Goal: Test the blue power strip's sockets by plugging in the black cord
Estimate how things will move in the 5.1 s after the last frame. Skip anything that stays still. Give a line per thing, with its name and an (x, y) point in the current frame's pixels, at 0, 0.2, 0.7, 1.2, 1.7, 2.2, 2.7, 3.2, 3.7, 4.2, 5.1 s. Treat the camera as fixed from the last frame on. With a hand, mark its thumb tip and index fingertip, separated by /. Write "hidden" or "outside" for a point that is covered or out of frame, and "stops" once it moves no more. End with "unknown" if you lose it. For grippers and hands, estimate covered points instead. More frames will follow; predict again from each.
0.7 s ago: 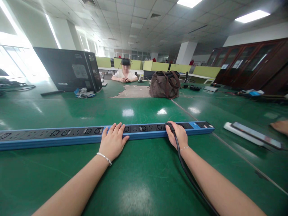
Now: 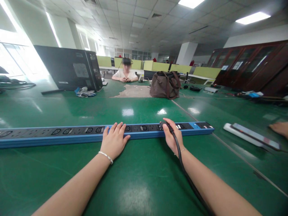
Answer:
black power cord with plug: (182, 165) (167, 163) (148, 164) (143, 163) (144, 163) (141, 164) (140, 164) (140, 163) (140, 163) (140, 163) (137, 164)
right hand: (164, 126)/(163, 121) (148, 125)/(146, 122) (137, 124)/(136, 121) (134, 125)/(134, 122) (135, 124)/(136, 121) (134, 128)/(135, 123) (135, 129)/(136, 124) (135, 129)/(135, 124) (135, 133)/(136, 122) (136, 135)/(132, 125) (134, 132)/(131, 125)

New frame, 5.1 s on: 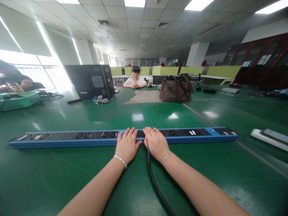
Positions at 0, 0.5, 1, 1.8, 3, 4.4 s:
black power cord with plug: (150, 170) (150, 170) (149, 169) (150, 168) (151, 169) (76, 167)
left hand: (140, 140)/(138, 130) (140, 140)/(138, 130) (140, 140)/(137, 130) (139, 141)/(137, 130) (133, 141)/(130, 129) (93, 121)/(94, 121)

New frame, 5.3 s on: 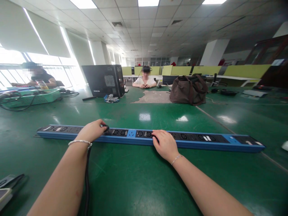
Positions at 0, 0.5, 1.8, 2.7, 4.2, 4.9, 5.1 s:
black power cord with plug: (87, 163) (89, 165) (93, 166) (93, 173) (93, 172) (73, 158) (96, 168)
left hand: (106, 127)/(104, 126) (107, 129)/(106, 128) (110, 127)/(108, 129) (111, 127)/(108, 130) (109, 127)/(106, 131) (84, 109)/(81, 113) (114, 123)/(112, 125)
right hand: (154, 137)/(151, 135) (154, 137)/(151, 136) (153, 137)/(150, 131) (148, 142)/(146, 133) stops

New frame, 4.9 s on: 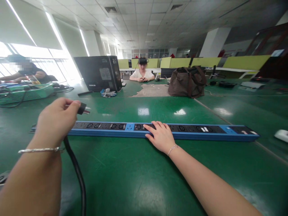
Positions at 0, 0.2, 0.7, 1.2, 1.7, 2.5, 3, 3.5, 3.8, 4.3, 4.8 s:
black power cord with plug: (71, 153) (95, 162) (115, 162) (116, 163) (119, 164) (119, 162) (119, 163) (119, 163) (119, 162) (119, 162) (119, 160)
left hand: (78, 103)/(77, 108) (111, 117)/(110, 120) (128, 122)/(125, 125) (130, 123)/(128, 125) (131, 124)/(129, 125) (131, 123)/(129, 125) (123, 123)/(124, 123) (122, 124)/(124, 124) (124, 124)/(125, 125) stops
right hand: (147, 135)/(145, 126) (147, 135)/(145, 126) (147, 135)/(145, 126) (147, 135)/(148, 123) (147, 135)/(150, 122) (157, 128)/(156, 122) (139, 135)/(137, 125) (127, 129)/(127, 123) (127, 129)/(127, 123) (128, 129)/(127, 122) (128, 125)/(128, 119)

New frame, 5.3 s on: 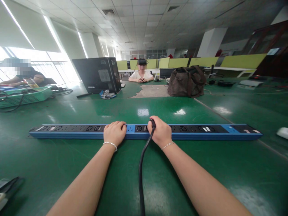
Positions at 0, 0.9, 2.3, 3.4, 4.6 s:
black power cord with plug: (141, 163) (160, 163) (160, 172) stops
left hand: (124, 125)/(126, 126) (124, 126)/(125, 126) (124, 125)/(125, 126) (139, 127)/(135, 124) unknown
right hand: (150, 123)/(149, 119) (156, 124)/(154, 122) (154, 128)/(152, 124) (151, 125)/(151, 125) (153, 126)/(150, 125)

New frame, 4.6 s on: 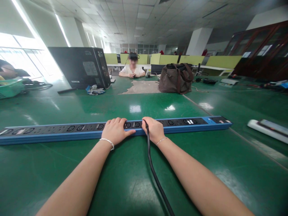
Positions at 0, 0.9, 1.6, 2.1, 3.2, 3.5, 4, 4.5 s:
black power cord with plug: (151, 165) (151, 163) (214, 159) (199, 161) (193, 166) stops
right hand: (143, 122)/(141, 121) (144, 121)/(141, 120) (191, 109)/(185, 109) (179, 116)/(175, 115) (178, 121)/(173, 116) (177, 120)/(173, 117) (178, 120)/(175, 115) (178, 120)/(175, 117)

